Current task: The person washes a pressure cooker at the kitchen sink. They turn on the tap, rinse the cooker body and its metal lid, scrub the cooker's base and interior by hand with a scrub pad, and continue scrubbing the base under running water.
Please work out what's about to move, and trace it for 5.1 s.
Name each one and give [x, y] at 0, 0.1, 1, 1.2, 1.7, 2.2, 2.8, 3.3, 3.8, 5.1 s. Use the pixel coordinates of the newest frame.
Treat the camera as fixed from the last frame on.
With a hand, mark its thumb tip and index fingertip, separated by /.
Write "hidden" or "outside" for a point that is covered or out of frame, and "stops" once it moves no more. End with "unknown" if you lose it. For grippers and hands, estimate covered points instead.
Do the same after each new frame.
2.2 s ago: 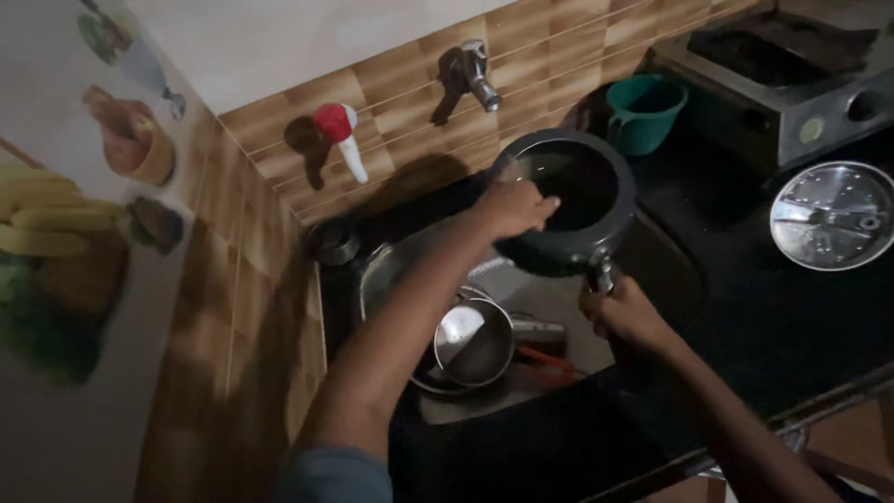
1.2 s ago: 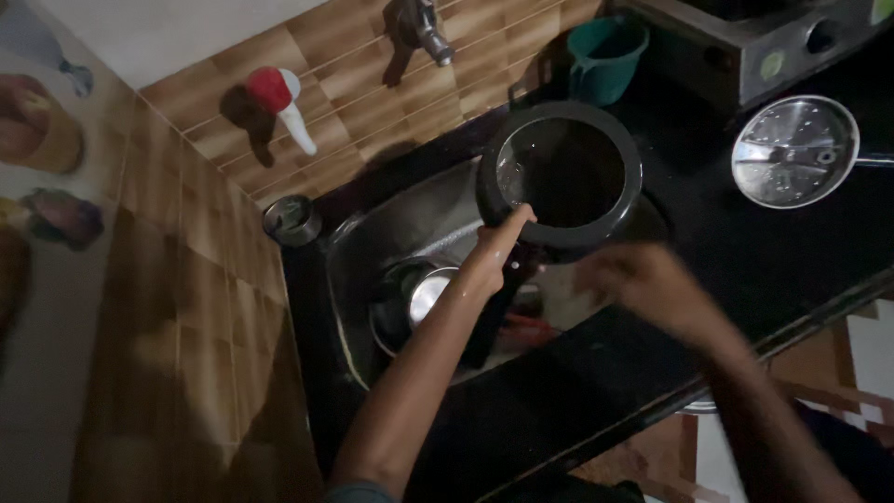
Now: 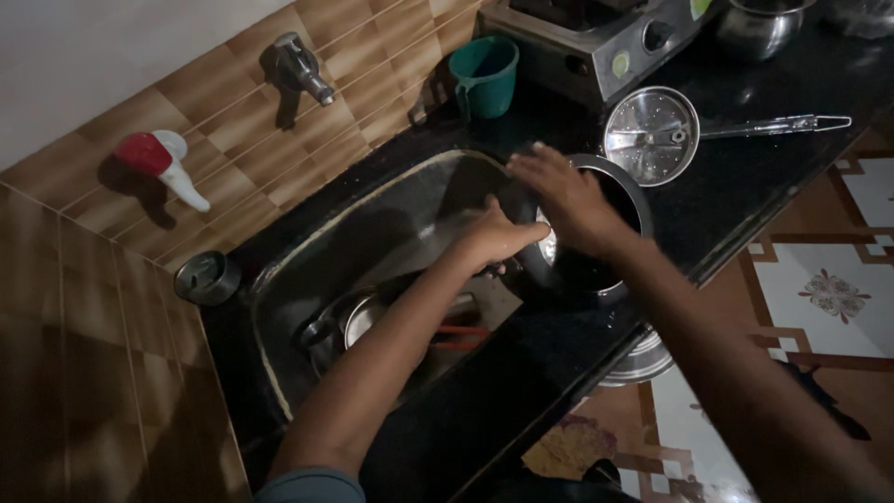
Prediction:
black pressure cooker body: [580, 235] [567, 238] [575, 235] [581, 230] [611, 234] [609, 240] [603, 239] [590, 244] [583, 244] [592, 254]
left hand: [546, 230]/[491, 214] [539, 230]/[475, 198] [543, 248]/[479, 207] [552, 244]/[485, 198] [589, 222]/[526, 179] [586, 218]/[516, 196] [564, 227]/[503, 207] [557, 229]/[498, 211] [538, 227]/[505, 237] [524, 236]/[515, 237]
right hand: [548, 209]/[518, 163] [558, 202]/[557, 150] [552, 201]/[537, 207] [545, 290]/[551, 288] [627, 267]/[638, 249] [626, 181]/[605, 180] [523, 256]/[519, 260] [580, 243]/[568, 213] [543, 240]/[524, 242] [548, 256]/[533, 252]

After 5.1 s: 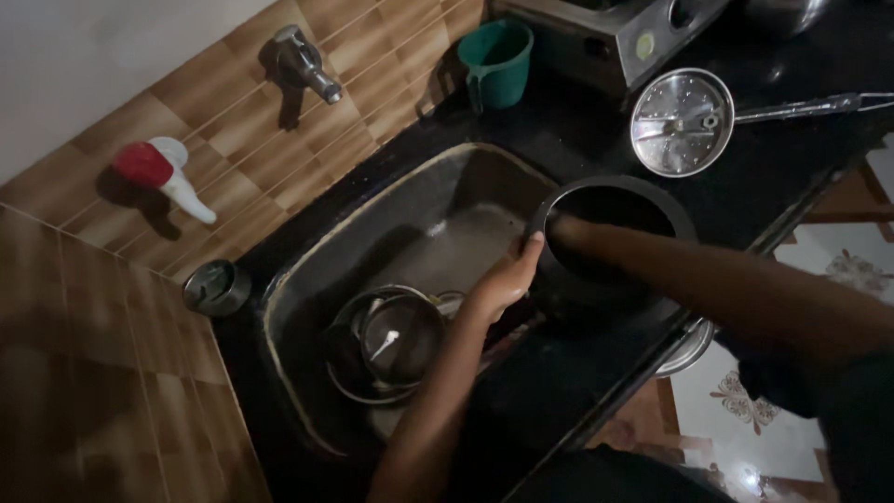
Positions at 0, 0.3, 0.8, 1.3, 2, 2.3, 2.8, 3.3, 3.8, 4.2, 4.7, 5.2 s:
black pressure cooker body: [610, 251] [610, 262] [611, 250] [612, 246] [608, 249] [609, 249] [619, 253] [625, 223] [618, 221] [608, 233] [597, 250] [554, 213]
left hand: [538, 234]/[528, 234] [524, 255]/[517, 259] [519, 335]/[509, 334] [519, 254]/[511, 244] [512, 233]/[511, 221] [518, 230]/[505, 218] [566, 221]/[549, 181] [590, 214]/[605, 206] [593, 226]/[603, 223] [549, 191]/[554, 149] [527, 236]/[494, 237] [483, 299]/[469, 268]
right hand: [562, 254]/[546, 250] [612, 250]/[595, 247] [583, 257]/[563, 252] [568, 220]/[564, 224] [543, 282]/[550, 275] [574, 231]/[571, 242] [571, 274]/[571, 279] [635, 222]/[638, 221] [618, 255]/[618, 256] [616, 227]/[604, 217] [583, 279]/[569, 271] [520, 262]/[512, 230]

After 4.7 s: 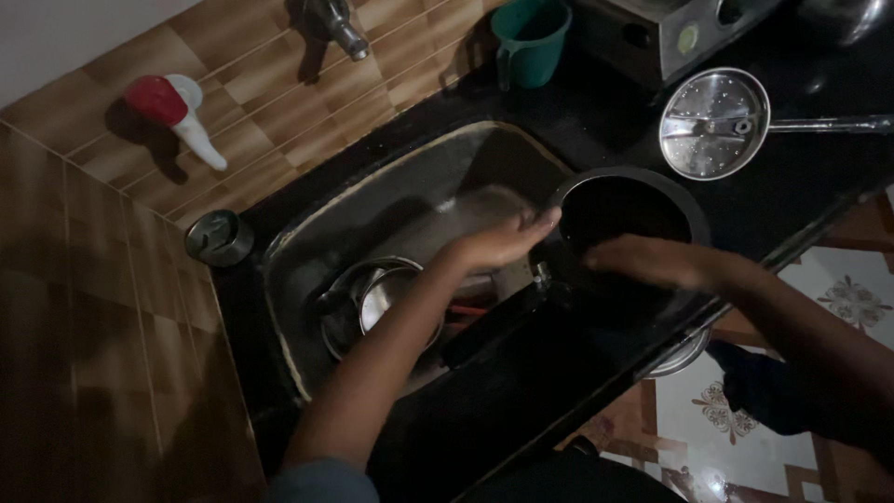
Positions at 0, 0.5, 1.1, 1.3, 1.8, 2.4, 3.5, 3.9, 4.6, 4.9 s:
black pressure cooker body: [624, 242] [588, 198] [481, 209] [479, 211] [456, 195] [450, 186] [402, 128] [399, 118] [418, 160] [421, 164]
left hand: [556, 218]/[519, 216] [501, 276]/[491, 244] [458, 310]/[449, 309] [444, 317]/[450, 316] [455, 305]/[444, 309] [463, 274]/[452, 285] outside [349, 49]/[333, 31] [350, 170]/[375, 162] [338, 151]/[363, 144]
right hand: [606, 269]/[591, 259] [545, 244]/[541, 210] [524, 177]/[533, 179] [541, 182]/[512, 193] [495, 139]/[492, 172] [441, 193]/[442, 183] [407, 130]/[407, 125] [418, 127]/[416, 115] [491, 143]/[468, 139] [480, 144]/[457, 147]

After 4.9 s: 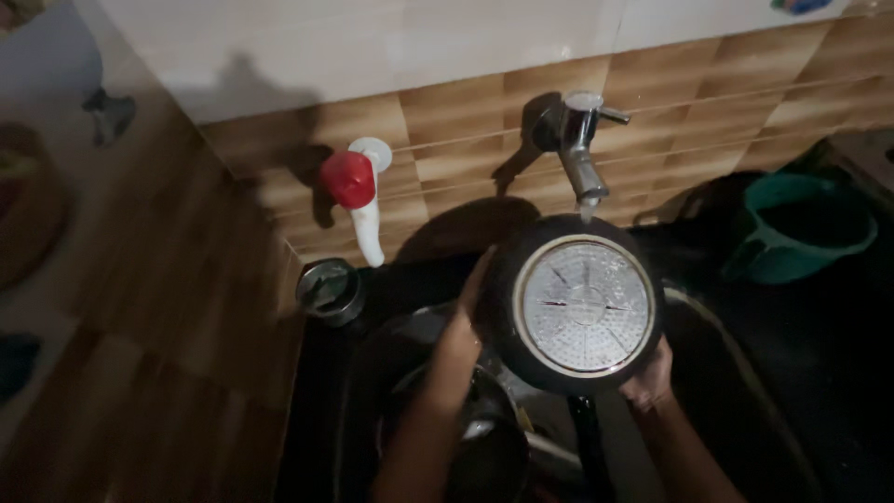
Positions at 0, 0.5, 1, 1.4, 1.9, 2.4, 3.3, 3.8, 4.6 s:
black pressure cooker body: [571, 305] [583, 328] [584, 308] [598, 283] [575, 284] [582, 308] [660, 428] [659, 387] [600, 409]
left hand: [489, 251]/[517, 254] [552, 270]/[572, 283] [630, 274]/[599, 269] [614, 258]/[621, 249] [534, 188]/[528, 170] [630, 110]/[603, 122] [579, 398]/[586, 364] [589, 362]/[582, 335] [538, 329]/[552, 328]
right hand: [652, 319]/[619, 303] [619, 345]/[580, 332] [570, 406]/[571, 411] [623, 363]/[591, 379] [613, 355]/[586, 381] [653, 362]/[610, 405] [755, 461]/outside outside outside/[726, 449]

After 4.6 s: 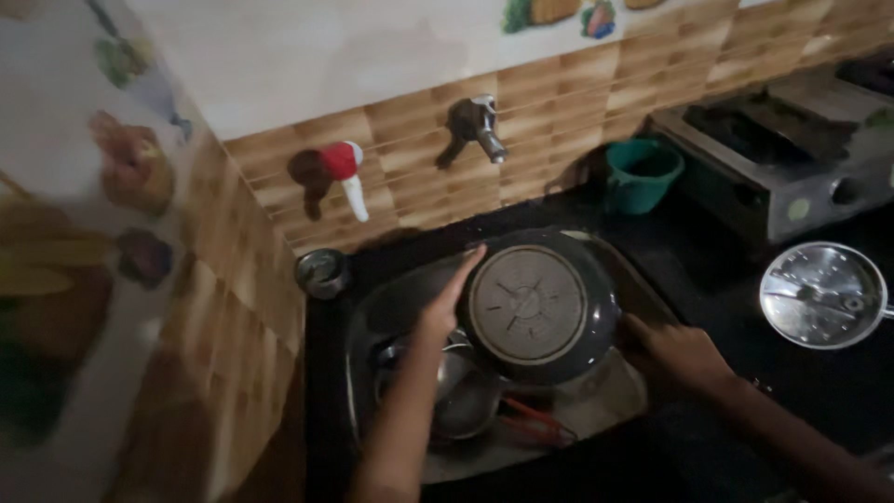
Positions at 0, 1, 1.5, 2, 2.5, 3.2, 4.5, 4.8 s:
black pressure cooker body: [536, 306] [522, 301] [524, 310] [544, 313] [568, 293] [721, 382] [748, 383] [748, 383]
left hand: [480, 252]/[494, 263] [462, 273]/[480, 272] [469, 270]/[483, 273] [470, 265]/[477, 282] [494, 251]/[496, 261] [650, 343]/[631, 345] [610, 339]/[600, 331] [474, 291]/[450, 274]
right hand: [629, 356]/[625, 312] [594, 351]/[597, 328] [596, 355]/[607, 336] [617, 360]/[629, 340] [649, 358]/[655, 345] [822, 426]/[803, 402] [820, 339]/[825, 288] [553, 285]/[542, 268]

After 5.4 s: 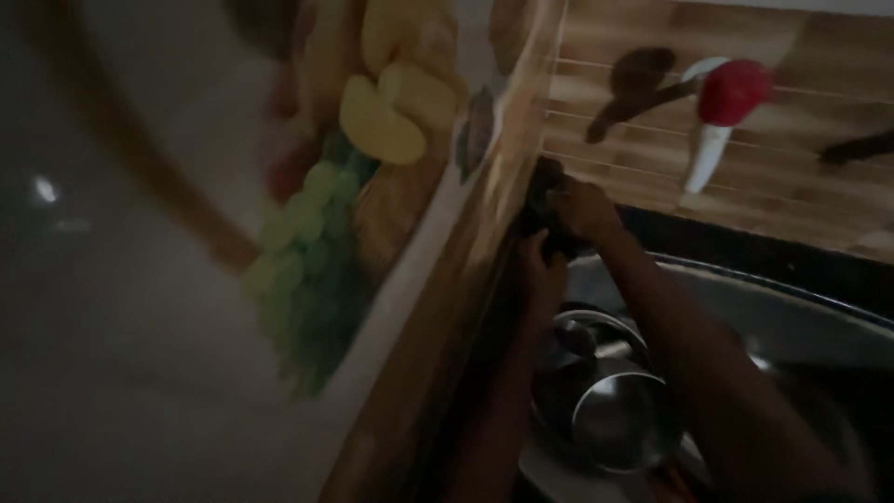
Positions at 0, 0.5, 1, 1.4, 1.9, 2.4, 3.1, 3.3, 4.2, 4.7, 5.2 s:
green scrub pad: [555, 204] [541, 190] [581, 188] [668, 230] outside hidden hidden hidden hidden hidden hidden
left hand: [558, 255]/[543, 233] [552, 257]/[541, 238] [549, 245]/[539, 229] [574, 248]/[581, 233] outside outside outside outside outside outside [843, 476]/[836, 430]
right hand: [549, 195]/[554, 189] [545, 194]/[558, 199] [605, 175]/[594, 195] [687, 218]/[666, 221] outside outside outside outside outside outside outside

